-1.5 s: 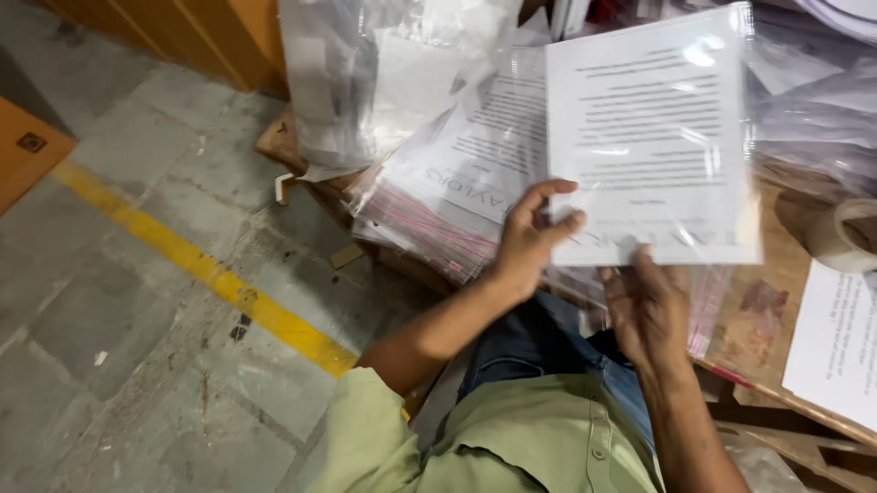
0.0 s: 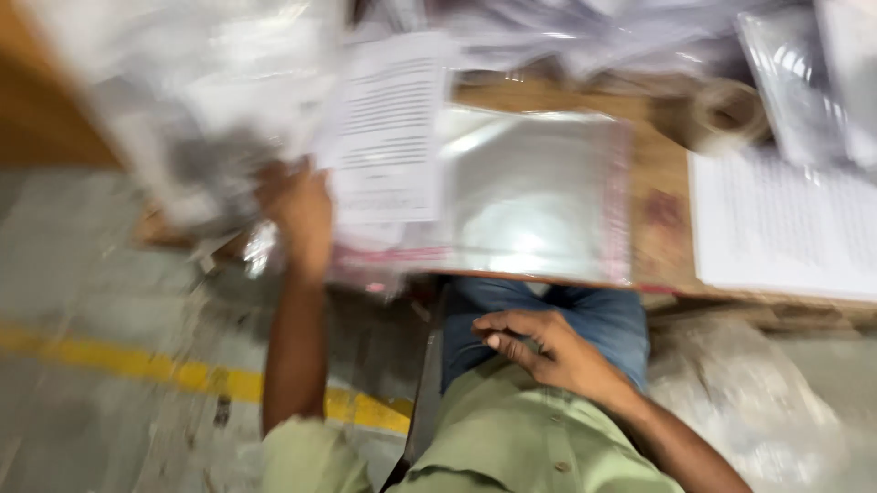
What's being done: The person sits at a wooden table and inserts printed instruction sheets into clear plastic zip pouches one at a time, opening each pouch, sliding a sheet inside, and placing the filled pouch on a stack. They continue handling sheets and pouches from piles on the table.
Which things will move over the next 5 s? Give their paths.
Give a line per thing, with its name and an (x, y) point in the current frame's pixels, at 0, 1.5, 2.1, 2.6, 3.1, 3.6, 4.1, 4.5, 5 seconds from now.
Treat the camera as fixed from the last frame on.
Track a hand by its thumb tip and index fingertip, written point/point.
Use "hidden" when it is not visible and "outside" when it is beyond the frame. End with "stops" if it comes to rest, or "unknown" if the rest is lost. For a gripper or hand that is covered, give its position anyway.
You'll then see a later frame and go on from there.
printed instruction sheet: (781, 226) (781, 226) (786, 242) (803, 242) (828, 236) (848, 237) (848, 227) (867, 238) (872, 236)
left hand: (326, 173)/(308, 160) (472, 237)/(464, 211) (470, 242)/(460, 215) (477, 244)/(467, 214) (764, 287)/(787, 254) (762, 262)/(764, 253) (743, 268)/(746, 252) (787, 297)/(775, 265) (771, 289)/(774, 262)
right hand: (493, 344)/(479, 317) outside outside outside (828, 274)/(839, 256) (829, 282)/(840, 258) (809, 278)/outside (818, 269)/(817, 252) (808, 273)/(815, 251)

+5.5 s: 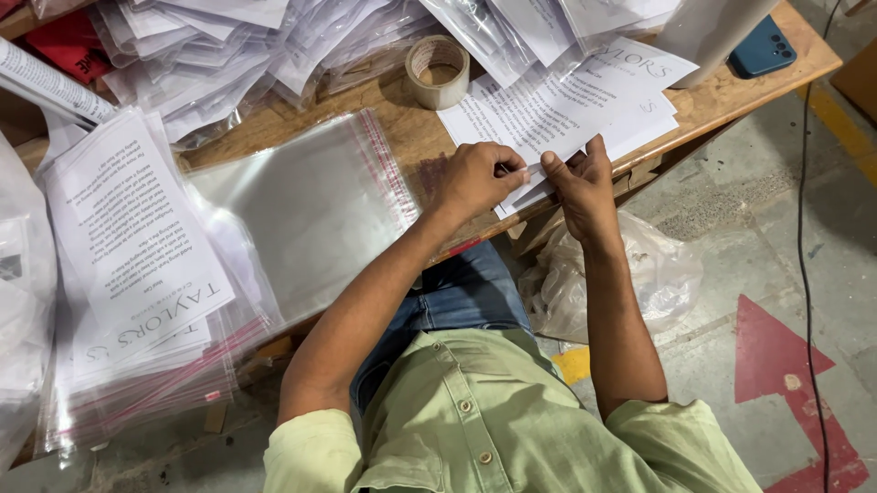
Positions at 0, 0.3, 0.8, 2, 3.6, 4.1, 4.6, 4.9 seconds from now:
printed instruction sheet: (589, 103) (567, 81) (540, 142) (516, 134) (433, 218) (402, 217) (308, 164) (243, 160)
clear plastic pouch: (308, 208) (308, 208) (308, 208) (291, 227) (398, 245) (400, 227) (300, 181) (232, 180)
left hand: (532, 180)/(524, 169) (500, 151)/(490, 155) (488, 208)/(494, 199) (351, 217)/(345, 220) (480, 259)/(476, 249) (494, 277)/(495, 254) (473, 285)/(469, 254) (296, 277)/(273, 250)
right hand: (548, 152)/(561, 129) (545, 161)/(570, 129) (611, 154)/(698, 140) (586, 185)/(586, 158) (497, 236)/(491, 198) (521, 212)/(504, 176) (428, 305)/(407, 273) (295, 226)/(289, 228)

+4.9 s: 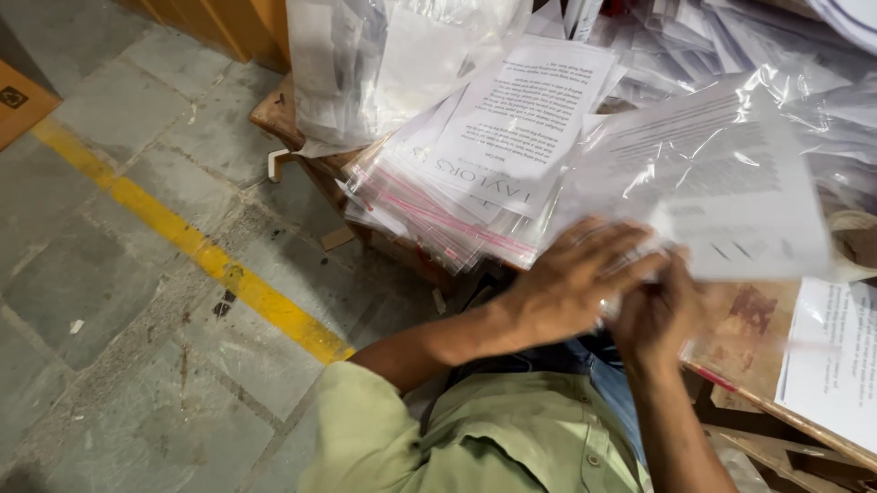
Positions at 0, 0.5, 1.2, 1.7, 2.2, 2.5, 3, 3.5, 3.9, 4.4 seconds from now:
printed instruction sheet: (699, 185) (614, 202) (570, 126) (558, 129) (548, 117) stops
clear plastic pouch: (692, 192) (614, 208) (565, 136) (554, 139) (544, 125) stops
printed instruction sheet: (832, 356) (832, 356) (832, 356) (832, 356) (832, 356) (832, 356) (832, 356) outside outside outside
left hand: (621, 280)/(661, 259) (534, 240)/(563, 214) (487, 194)/(510, 180) (453, 181)/(471, 156) (628, 284)/(671, 278) (699, 345)/(726, 320) (724, 368)/(747, 331) (725, 372)/(741, 335) (721, 371)/(749, 329) (725, 371)/(758, 374)
right hand: (671, 257)/(662, 252) (595, 251)/(600, 240) (537, 191)/(529, 180) (514, 288)/(496, 267) (721, 347)/(721, 334) (804, 426)/(822, 416) outside outside outside (842, 489)/(821, 463)

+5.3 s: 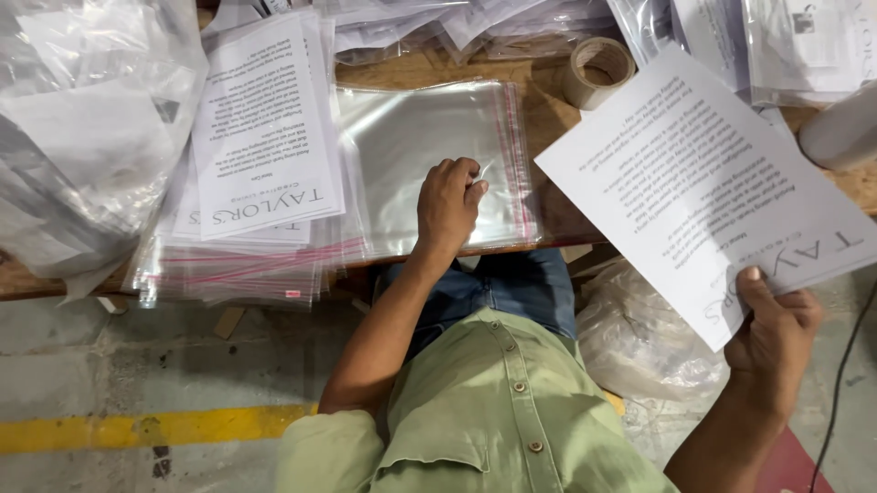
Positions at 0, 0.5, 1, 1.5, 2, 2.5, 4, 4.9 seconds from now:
printed instruction sheet: (706, 192) (655, 183) (618, 214) (531, 208) (487, 174) (540, 139) (271, 118) (273, 122)
clear plastic pouch: (432, 164) (433, 163) (439, 177) (474, 202) (492, 178) (537, 147) (268, 130) (276, 132)
left hand: (487, 186)/(475, 172) (477, 184)/(473, 179) (516, 217)/(516, 209) (537, 230)/(538, 222) (558, 243)/(558, 231) (518, 268)/(548, 252) (192, 239)/(197, 203) (186, 241)/(201, 227)
right hand: (748, 271)/(746, 257) (723, 230)/(718, 219) (689, 240)/(681, 237) (600, 232)/(589, 228) (565, 239)/(554, 235) (568, 212)/(555, 197) (343, 292)/(321, 279) (766, 164)/(828, 157)

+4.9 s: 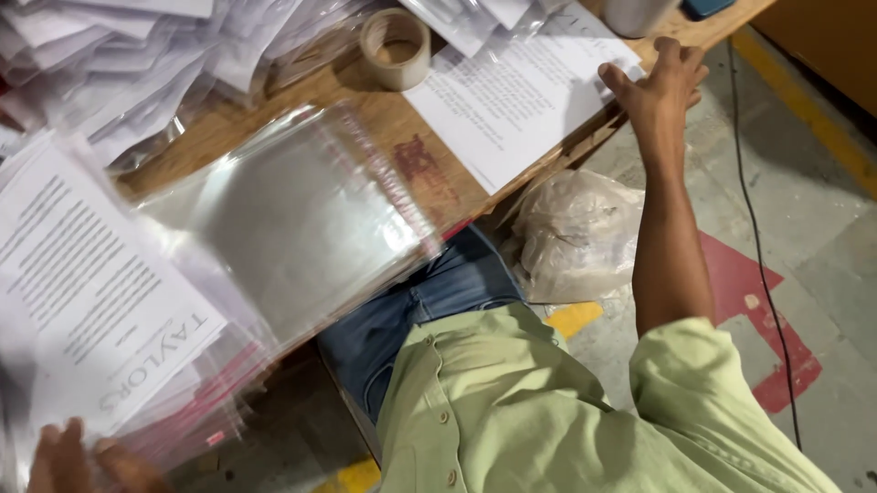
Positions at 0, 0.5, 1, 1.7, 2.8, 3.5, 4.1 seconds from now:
printed instruction sheet: (518, 99) (532, 98) (583, 93) (493, 207) (525, 137) (558, 128) (521, 191)
clear plastic pouch: (295, 219) (295, 219) (295, 219) (295, 219) (305, 219) (299, 224) (312, 243)
left hand: (76, 455)/(87, 426) (187, 384)/(161, 363) (300, 337)/(287, 318) (472, 254)/(477, 240) (345, 228)/(332, 224) (346, 229)/(330, 227) (360, 238)/(358, 240)
right hand: (601, 79)/(647, 50) (621, 77)/(637, 61) (651, 112)/(638, 124) (585, 239)/(547, 238) (591, 186)/(585, 168) (613, 185)/(610, 165) (597, 204)/(583, 195)

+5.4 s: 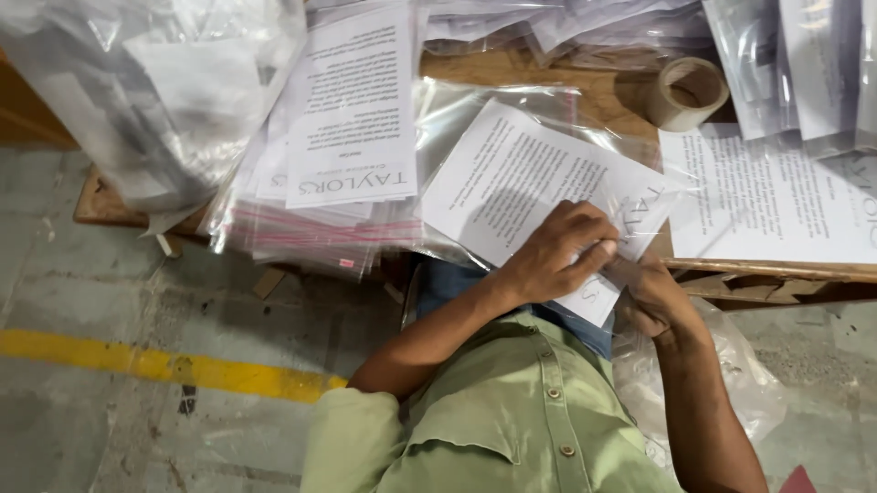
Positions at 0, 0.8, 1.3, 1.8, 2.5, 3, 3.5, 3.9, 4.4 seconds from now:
printed instruction sheet: (548, 205) (607, 164) (382, 73) (363, 96) stops
clear plastic pouch: (545, 205) (607, 170) (382, 88) (363, 106) stops
left hand: (608, 249)/(610, 242) (550, 241)/(510, 195) (346, 128)/(335, 111) (322, 146)/(316, 132) (554, 280)/(572, 259) (556, 250)/(550, 246) (555, 251)/(540, 250) stops
right hand: (609, 252)/(595, 241) (619, 249)/(621, 224) (476, 274)/(463, 243) (632, 259)/(644, 238) (672, 253)/(686, 226) (663, 262)/(684, 226) (682, 231)/(711, 206) (680, 236)/(731, 185) (742, 235)/(742, 231)

